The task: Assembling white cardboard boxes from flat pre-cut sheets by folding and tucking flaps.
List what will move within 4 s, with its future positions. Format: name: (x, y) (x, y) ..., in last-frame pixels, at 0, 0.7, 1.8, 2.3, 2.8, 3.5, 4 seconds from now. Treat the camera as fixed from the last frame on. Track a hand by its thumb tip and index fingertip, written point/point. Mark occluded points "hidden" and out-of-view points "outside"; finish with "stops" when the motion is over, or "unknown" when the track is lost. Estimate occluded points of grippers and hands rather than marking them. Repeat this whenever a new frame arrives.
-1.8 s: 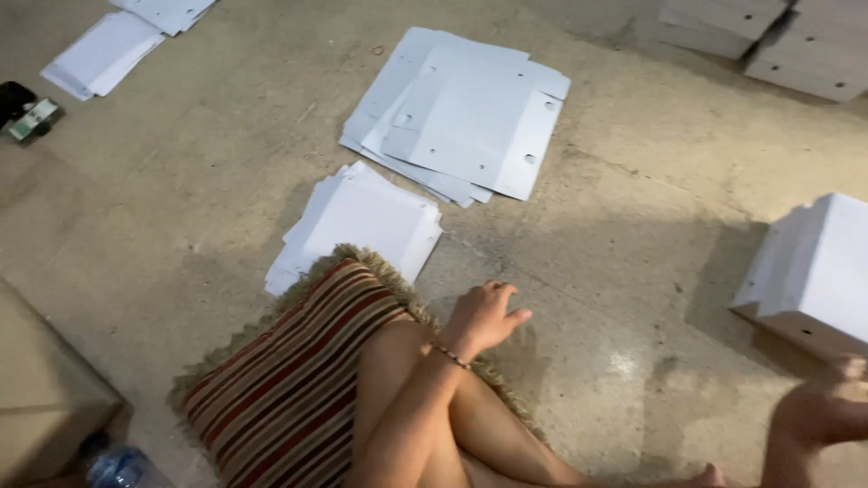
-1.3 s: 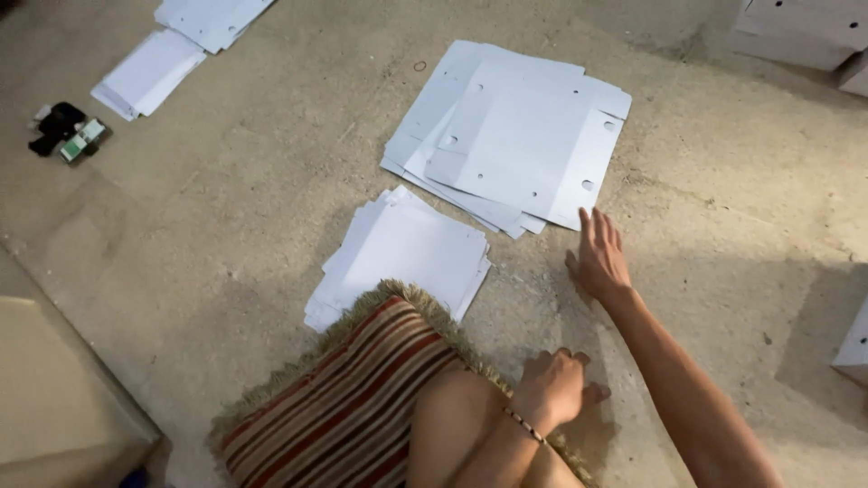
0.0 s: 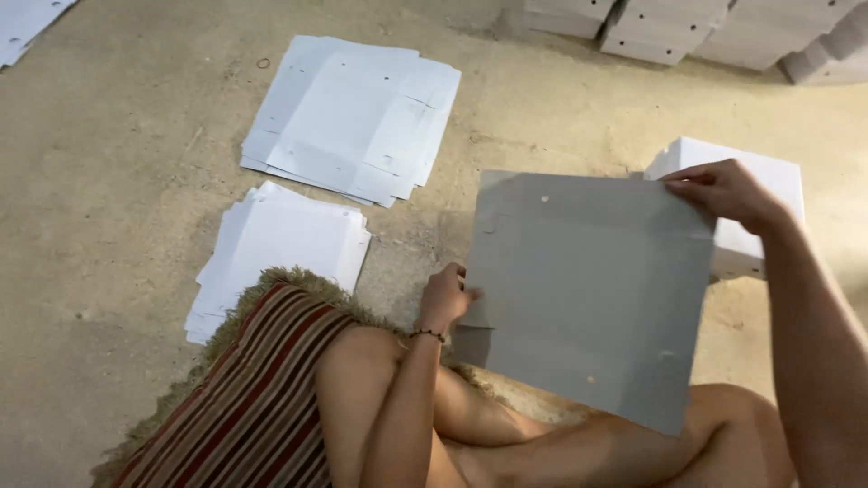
large die-cut cardboard sheet (box base): (590, 291) (521, 239) (557, 253) (571, 270) (541, 292) (541, 292) (521, 295)
left hand: (479, 295)/(464, 279) (475, 273)/(460, 273) (550, 286)/(558, 287) (586, 308)/(577, 287) (614, 343)/(617, 334) (632, 360)/(630, 329) (636, 348)/(629, 306)
right hand: (673, 190)/(667, 183) (530, 341)/(524, 341) (536, 364)/(572, 324) (632, 334)/(624, 325) (641, 348)/(643, 337) (637, 355)/(658, 336) (615, 347)/(625, 308)

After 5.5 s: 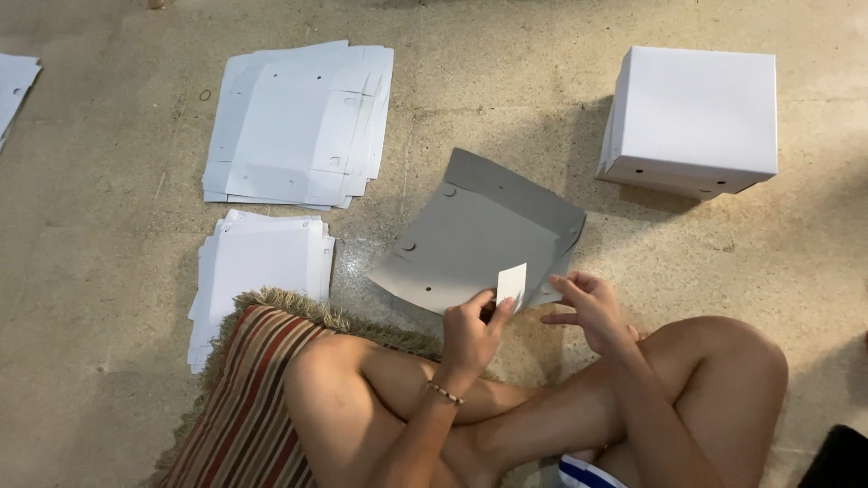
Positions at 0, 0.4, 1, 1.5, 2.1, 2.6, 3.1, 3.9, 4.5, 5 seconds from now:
large die-cut cardboard sheet (box base): (481, 241) (472, 237) (464, 238) (460, 241) (443, 247) (475, 272) (478, 253) (471, 251) (461, 247) (456, 244)
left hand: (510, 298)/(497, 326) (514, 284)/(502, 288) (516, 287)/(503, 288) (519, 294)/(506, 293) (515, 297)/(499, 289) (459, 335)/(464, 343) (419, 280)/(383, 251) (502, 292)/(494, 291) (502, 289)/(488, 284) (505, 292)/(496, 287)
right hand: (553, 279)/(557, 290) (523, 297)/(521, 304) (518, 299)/(517, 304) (510, 297)/(515, 307) (492, 352)/(491, 314) (566, 273)/(593, 255) (538, 295)/(563, 262) (525, 300)/(536, 284) (523, 297)/(525, 286) (506, 296)/(514, 284)

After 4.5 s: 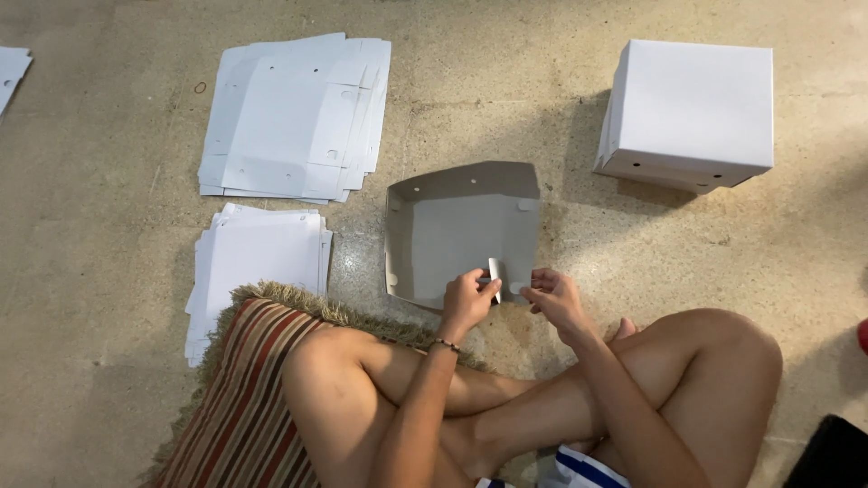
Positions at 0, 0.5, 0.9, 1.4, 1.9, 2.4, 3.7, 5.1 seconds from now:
large die-cut cardboard sheet (box base): (461, 240) (456, 237) (454, 237) (451, 233) (448, 231) (447, 232) (468, 284) (463, 289)
left hand: (502, 283)/(488, 278) (506, 286)/(496, 280) (507, 290)/(497, 286) (507, 285)/(500, 283) (504, 296)/(502, 286) (513, 297)/(507, 285) (539, 232)/(536, 212) (518, 298)/(528, 257)
right hand: (523, 290)/(525, 279) (506, 289)/(514, 277) (504, 294)/(511, 283) (510, 292)/(512, 280) (511, 290)/(518, 274) (509, 291)/(515, 274) (532, 275)/(534, 275) (535, 273)/(533, 271)

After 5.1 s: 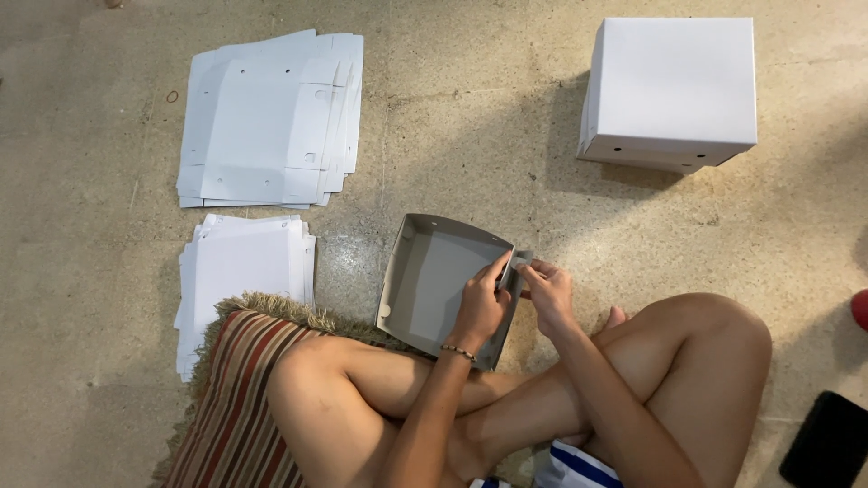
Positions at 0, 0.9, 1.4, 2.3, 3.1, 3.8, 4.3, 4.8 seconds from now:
large die-cut cardboard sheet (box base): (448, 287) (447, 290) (444, 286) (432, 272) (468, 200) (431, 191) stops
small die-cut cardboard sheet (box lid): (248, 271) (248, 271) (248, 271) (248, 271) (248, 271) (248, 271) (257, 272) (175, 234)
left hand: (500, 294)/(509, 252) (507, 295)/(508, 259) (503, 300)/(512, 255) (364, 297)/(364, 291) (380, 290)/(375, 294) (385, 291)/(379, 299) (370, 298)/(365, 294) (364, 274)/(366, 283)
right hand: (517, 267)/(516, 265) (514, 268)/(512, 266) (518, 268)/(512, 259) (486, 283)/(490, 259) (519, 208)/(532, 221) (252, 272)/(254, 233) (253, 269)/(258, 221) (103, 226)/(115, 219)

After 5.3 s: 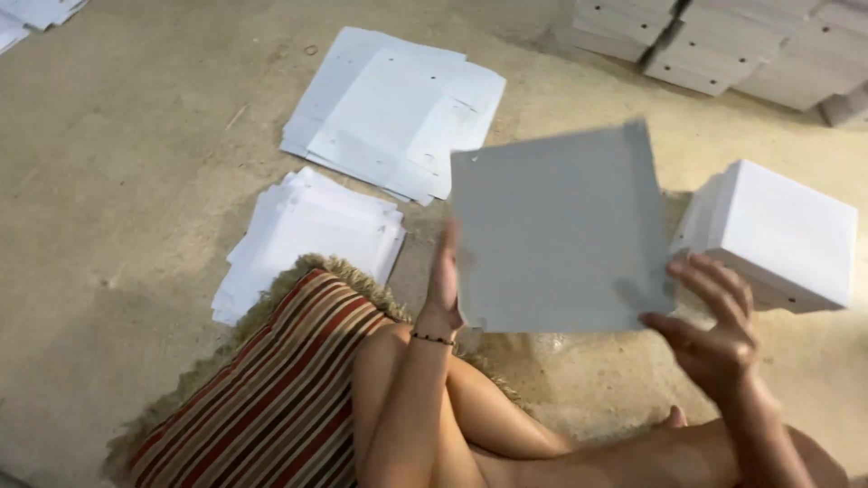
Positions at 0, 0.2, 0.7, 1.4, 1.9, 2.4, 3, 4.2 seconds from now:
small die-cut cardboard sheet (box lid): (559, 233) (572, 254) (591, 285) (612, 277) (604, 272) (594, 263) (582, 255) (534, 256)
left hand: (454, 218)/(471, 213) (537, 266)/(518, 255) (566, 290)/(551, 321) (619, 346)/(617, 339) (625, 346)/(617, 344) (615, 340)/(615, 336) (615, 353)/(628, 339) (617, 356)/(619, 340)
right hand: (648, 312)/(652, 317) (672, 338)/(691, 326) (587, 353)/(584, 340) (617, 359)/(613, 358) (615, 357)/(610, 359) (622, 356)/(618, 355) (627, 355)/(622, 353) (630, 359)/(629, 353)

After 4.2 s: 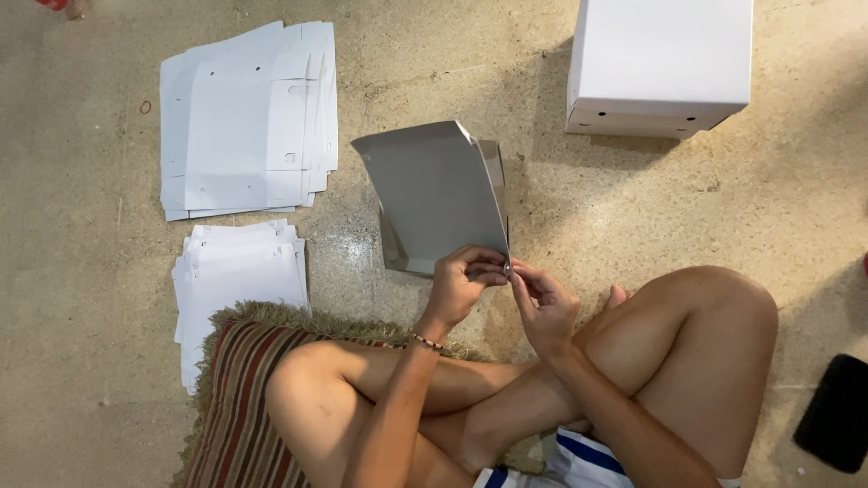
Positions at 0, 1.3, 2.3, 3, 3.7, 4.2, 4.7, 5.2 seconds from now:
small die-cut cardboard sheet (box lid): (437, 197) (480, 240) (455, 284) (449, 285) (440, 295) (561, 188) (529, 205) (515, 204)
left hand: (508, 276)/(506, 259) (541, 274)/(521, 249) (507, 263)/(503, 259) (519, 273)/(518, 268) (552, 295)/(534, 281) (521, 314)/(527, 312) (584, 316)/(570, 292) (562, 320)/(557, 311)
right hand: (515, 276)/(514, 270) (546, 268)/(559, 245) (527, 257)/(521, 252) (521, 263)/(522, 256) (567, 302)/(543, 284) (616, 236)/(640, 212) (547, 274)/(601, 257) (566, 288)/(572, 262)

